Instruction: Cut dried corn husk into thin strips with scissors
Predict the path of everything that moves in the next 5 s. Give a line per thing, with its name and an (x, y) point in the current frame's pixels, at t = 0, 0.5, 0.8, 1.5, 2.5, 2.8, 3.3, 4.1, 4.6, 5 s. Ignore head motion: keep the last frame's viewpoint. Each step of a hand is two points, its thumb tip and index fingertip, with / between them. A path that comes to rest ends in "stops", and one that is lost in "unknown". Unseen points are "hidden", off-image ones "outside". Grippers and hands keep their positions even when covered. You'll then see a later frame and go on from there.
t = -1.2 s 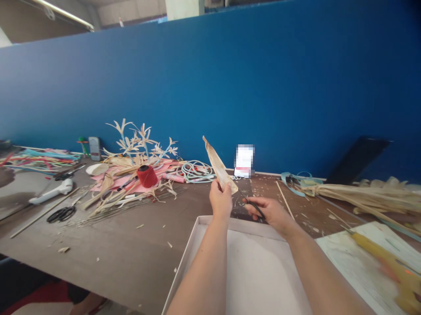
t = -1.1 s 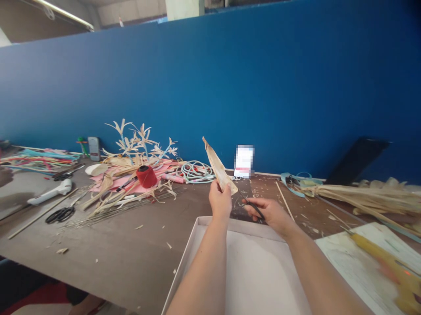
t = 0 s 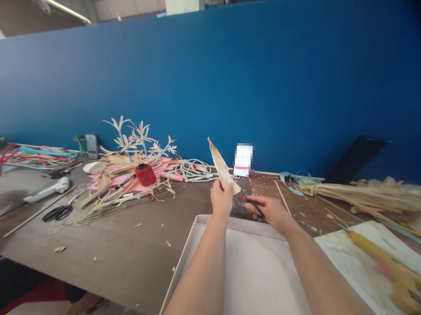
dried corn husk: (222, 169) (227, 170) (227, 170) (229, 171) (235, 172) (236, 172) (235, 171) (237, 172) (238, 171) (242, 169)
left hand: (231, 183)/(228, 179) (235, 185)/(232, 182) (235, 185)/(232, 181) (238, 186)/(235, 183) (241, 187)/(239, 183) (243, 188)/(240, 183) (242, 187)/(240, 184) (243, 189)/(241, 184) (241, 189)/(241, 184) (239, 191)/(240, 184)
right hand: (246, 204)/(243, 199) (247, 202)/(244, 197) (247, 202)/(244, 196) (247, 201)/(244, 194) (251, 200)/(247, 192) stops

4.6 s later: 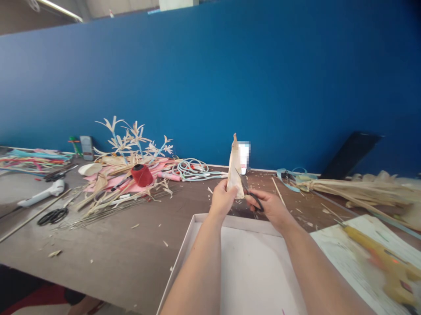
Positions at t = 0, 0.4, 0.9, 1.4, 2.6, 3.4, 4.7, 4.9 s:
dried corn husk: (235, 169) (239, 167) (239, 166) (239, 166) (244, 168) (245, 171) (214, 163) (214, 162)
left hand: (237, 188)/(238, 182) (235, 189)/(237, 182) (232, 183)/(233, 182) (228, 179)/(230, 182) (233, 182)/(230, 186) (236, 190)/(233, 191) (229, 182)/(225, 182) (230, 181)/(226, 182)
right hand: (248, 196)/(243, 190) (248, 196)/(244, 190) (248, 195)/(244, 191) (248, 197)/(243, 192) (254, 202)/(247, 197) (256, 200)/(250, 195) (245, 204)/(239, 197) (243, 203)/(238, 197)

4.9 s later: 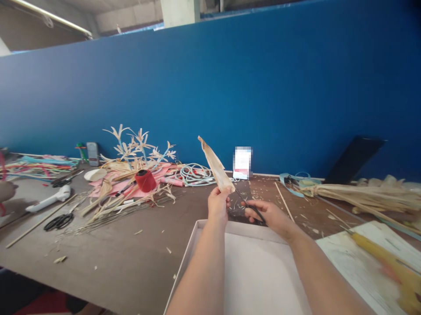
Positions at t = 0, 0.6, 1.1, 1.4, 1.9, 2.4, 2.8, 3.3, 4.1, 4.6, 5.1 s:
dried corn husk: (216, 167) (218, 167) (217, 170) (217, 171) (221, 171) (220, 174) (222, 174) (222, 176) (224, 179) (224, 179) (239, 174)
black-handled scissors: (249, 207) (248, 207) (248, 207) (248, 207) (250, 204) (250, 208) (249, 207) (250, 207) (250, 208) (257, 196) (263, 191)
left hand: (232, 187)/(228, 188) (233, 187)/(229, 188) (233, 187)/(228, 188) (233, 187)/(228, 188) (237, 189)/(232, 190) (229, 185)/(228, 187) (231, 187)/(230, 187) (232, 187)/(232, 188) (231, 185)/(230, 188) (230, 187)/(228, 188) (248, 195)/(245, 197)
right hand: (246, 209)/(241, 203) (245, 210)/(241, 202) (243, 209)/(240, 203) (244, 209)/(241, 203) (245, 207)/(242, 201) (244, 210)/(241, 203) (245, 210)/(241, 203) (243, 209)/(242, 203) (243, 209)/(242, 202) (251, 198)/(250, 192) (254, 197)/(257, 190)

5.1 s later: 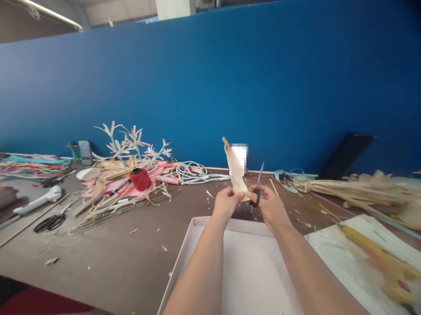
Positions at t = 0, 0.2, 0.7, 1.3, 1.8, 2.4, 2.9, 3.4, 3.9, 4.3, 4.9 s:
dried corn husk: (235, 171) (231, 169) (205, 172) (206, 174) (210, 165) (216, 163) (217, 164) (217, 165) (223, 166) stops
black-handled scissors: (258, 187) (257, 187) (241, 200) (242, 199) (242, 200) (243, 201) (244, 201) stops
left hand: (243, 191)/(241, 194) (241, 190)/(239, 192) (226, 182)/(224, 181) (229, 183)/(226, 183) (226, 183)/(226, 183) (228, 184)/(229, 183) (229, 185)/(230, 185) (228, 184)/(229, 187) (232, 187)/(233, 188) stops
right hand: (249, 193)/(252, 187) (250, 191)/(252, 187) (235, 203)/(235, 199) (235, 201)/(236, 199) (237, 203)/(236, 199) stops

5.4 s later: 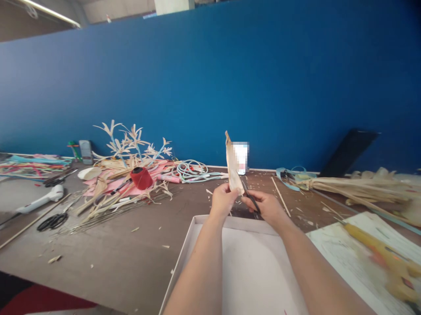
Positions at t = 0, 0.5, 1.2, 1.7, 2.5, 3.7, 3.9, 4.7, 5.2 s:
dried corn husk: (232, 165) (232, 166) (237, 166) (236, 166) (243, 165) (246, 166) (247, 165) (247, 165) (249, 168)
left hand: (239, 190)/(240, 190) (239, 188)/(240, 190) (243, 191)/(242, 192) (242, 190)/(242, 191) (230, 182)/(231, 186) (227, 182)/(228, 184) stops
right hand: (243, 198)/(240, 192) (243, 197)/(240, 193) (245, 197)/(242, 191) (246, 196)/(242, 193) (246, 196)/(243, 192) (248, 197)/(243, 194) (247, 197)/(244, 194) (250, 197)/(246, 195) (252, 199)/(247, 197)

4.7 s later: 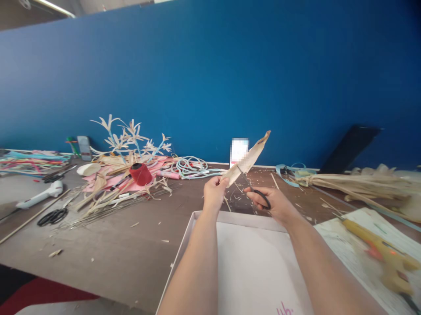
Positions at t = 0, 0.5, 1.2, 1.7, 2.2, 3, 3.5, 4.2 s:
dried corn husk: (247, 161) (248, 164) (238, 156) (210, 163) (206, 169) (206, 172) (205, 173) (214, 163)
black-handled scissors: (253, 190) (254, 191) (247, 195) stops
right hand: (249, 192)/(245, 190) (251, 195)/(246, 193) (244, 197)/(240, 195) (238, 201)/(237, 198) (238, 198)/(236, 198) (237, 197)/(236, 196) (239, 194)/(238, 194) (241, 198)/(238, 197)

